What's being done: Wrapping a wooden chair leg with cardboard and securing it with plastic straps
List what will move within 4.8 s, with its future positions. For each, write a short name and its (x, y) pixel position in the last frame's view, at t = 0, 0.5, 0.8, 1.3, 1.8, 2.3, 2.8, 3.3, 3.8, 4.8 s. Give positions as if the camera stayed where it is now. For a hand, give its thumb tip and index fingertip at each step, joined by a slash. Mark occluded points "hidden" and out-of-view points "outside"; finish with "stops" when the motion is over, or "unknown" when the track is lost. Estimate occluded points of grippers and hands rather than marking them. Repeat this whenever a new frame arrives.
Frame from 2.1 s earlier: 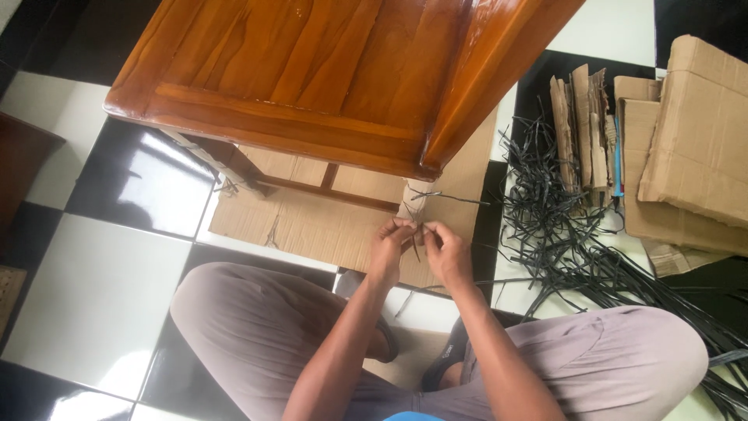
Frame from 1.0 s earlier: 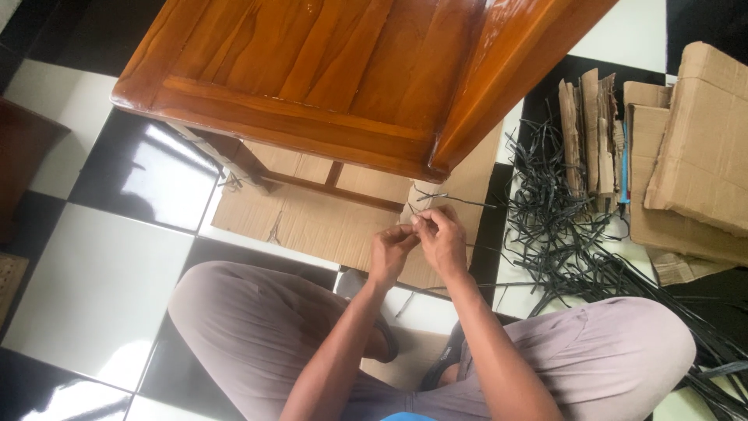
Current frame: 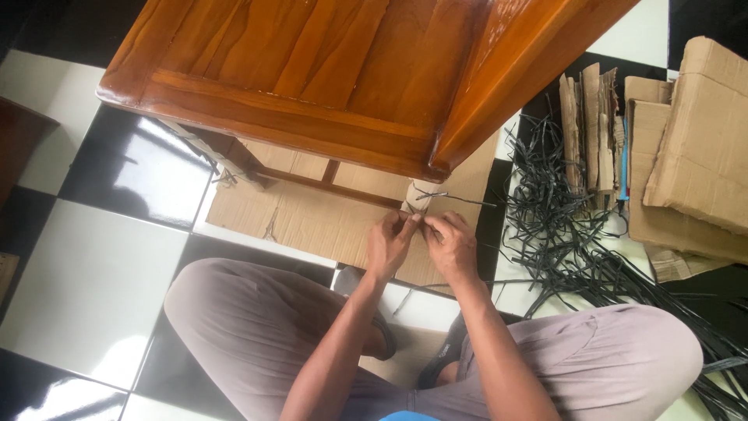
left hand: (415, 217)/(415, 226) (419, 216)/(415, 214) (420, 221)/(418, 215) (415, 225)/(413, 218) (406, 221)/(408, 232) (409, 223)/(401, 234) (405, 228)/(404, 244) (399, 209)/(397, 215) (412, 233)/(409, 248) (413, 212)/(410, 217)
right hand: (427, 225)/(423, 222) (425, 223)/(423, 222) (425, 225)/(427, 217) (424, 227)/(417, 221) (434, 216)/(432, 214) (439, 214)/(435, 206) (438, 220)/(426, 221) (435, 208)/(429, 205) (422, 221)/(416, 213) (420, 217)/(416, 214)

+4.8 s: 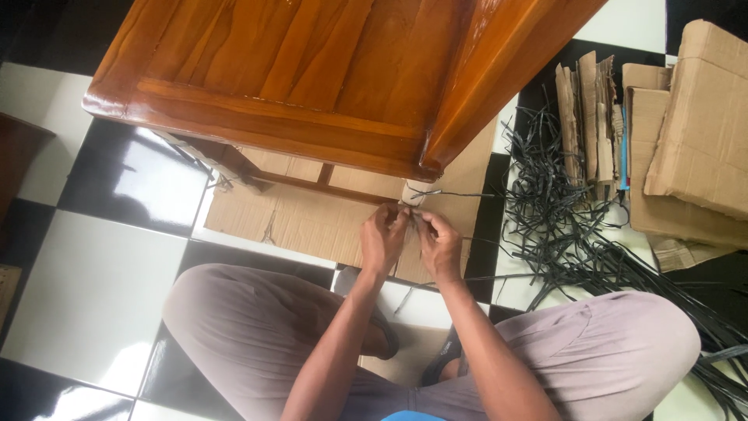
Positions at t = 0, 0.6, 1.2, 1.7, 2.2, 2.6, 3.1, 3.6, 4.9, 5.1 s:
left hand: (407, 212)/(404, 217) (409, 216)/(409, 219) (403, 223)/(407, 214) (405, 216)/(409, 212) (398, 210)/(398, 205) (395, 204)/(399, 200) (408, 209)/(407, 203) (413, 209)/(415, 207) (430, 250)/(429, 250) (433, 245)/(432, 250)
right hand: (414, 217)/(411, 214) (413, 217)/(412, 212) (416, 223)/(408, 217) (415, 223)/(410, 216) (419, 220)/(420, 217) (426, 222)/(425, 219) (417, 229)/(420, 228) (410, 227)/(411, 229) (459, 251)/(456, 242) (441, 252)/(443, 237)

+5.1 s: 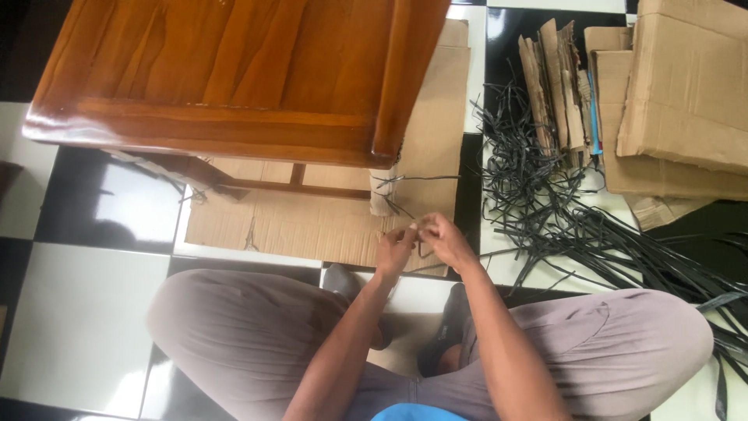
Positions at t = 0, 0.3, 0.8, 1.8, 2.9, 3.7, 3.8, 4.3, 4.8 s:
thin black plastic strap: (417, 236) (405, 233) (403, 208) (380, 196) (381, 242) (388, 221) (389, 222) (387, 222) (390, 216)
left hand: (413, 226)/(413, 232) (404, 226)/(405, 229) (347, 191)/(351, 195) (368, 191)/(370, 191) (389, 219)/(388, 217) (395, 230)/(398, 231) (397, 231)/(399, 231) (388, 217)/(388, 213) (395, 224)/(393, 225)
right hand: (420, 231)/(422, 218) (413, 236)/(412, 241) (452, 198)/(452, 201) (408, 183)/(407, 187) (383, 242)/(383, 246) (387, 216)/(387, 210) (389, 218)/(389, 213) (402, 228)/(396, 220) (399, 219)/(388, 212)

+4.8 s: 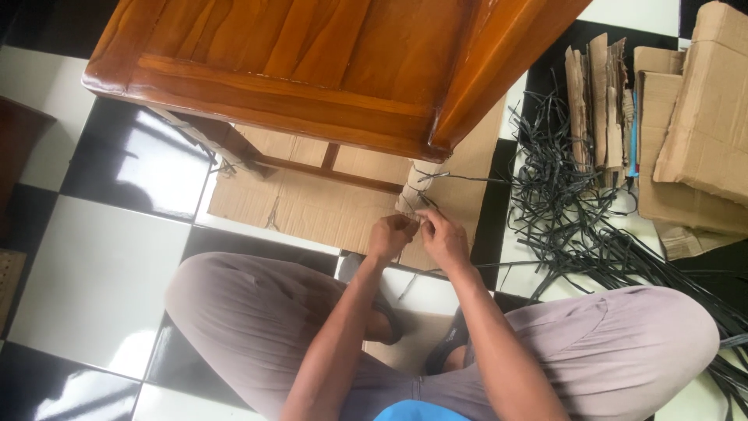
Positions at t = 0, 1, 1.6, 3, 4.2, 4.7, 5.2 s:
left hand: (417, 226)/(415, 227) (401, 216)/(412, 211) (397, 219)/(399, 219) (396, 211)/(402, 207) (421, 227)/(423, 229) (418, 229)/(420, 225) (411, 231)/(414, 223)
right hand: (425, 223)/(415, 215) (419, 219)/(417, 221) (429, 219)/(423, 214) (432, 208)/(434, 208) (412, 232)/(410, 234) (416, 219)/(420, 217) (420, 214)/(420, 212)

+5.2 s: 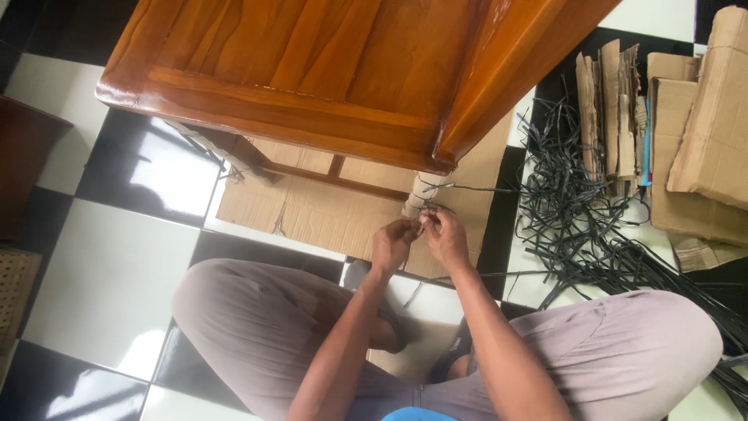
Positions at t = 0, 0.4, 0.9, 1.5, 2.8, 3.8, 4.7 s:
left hand: (415, 234)/(419, 226) (413, 230)/(413, 225) (409, 214)/(415, 214) (414, 214)/(417, 215) (418, 221)/(419, 213) (411, 218)/(413, 214) (413, 214)/(414, 217)

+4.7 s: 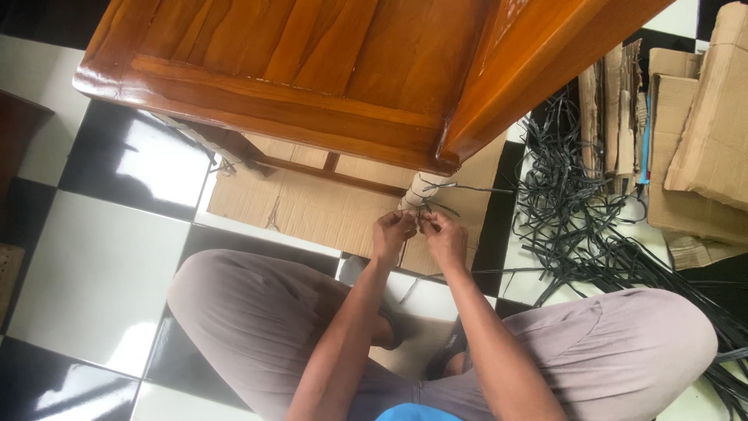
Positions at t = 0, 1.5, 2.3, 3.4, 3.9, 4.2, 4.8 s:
thin black plastic strap: hidden hidden hidden (498, 233) (487, 269) (505, 255) (517, 241)
left hand: (413, 213)/(414, 216) (413, 210)/(410, 207) (436, 247)/(436, 242) (444, 273)/(445, 266) stops
right hand: (426, 225)/(425, 218) (423, 238)/(423, 235) (469, 264)/(470, 259) (485, 259)/(483, 241) (472, 275)/(480, 280) (495, 260)/(495, 269) (511, 251)/(512, 243)

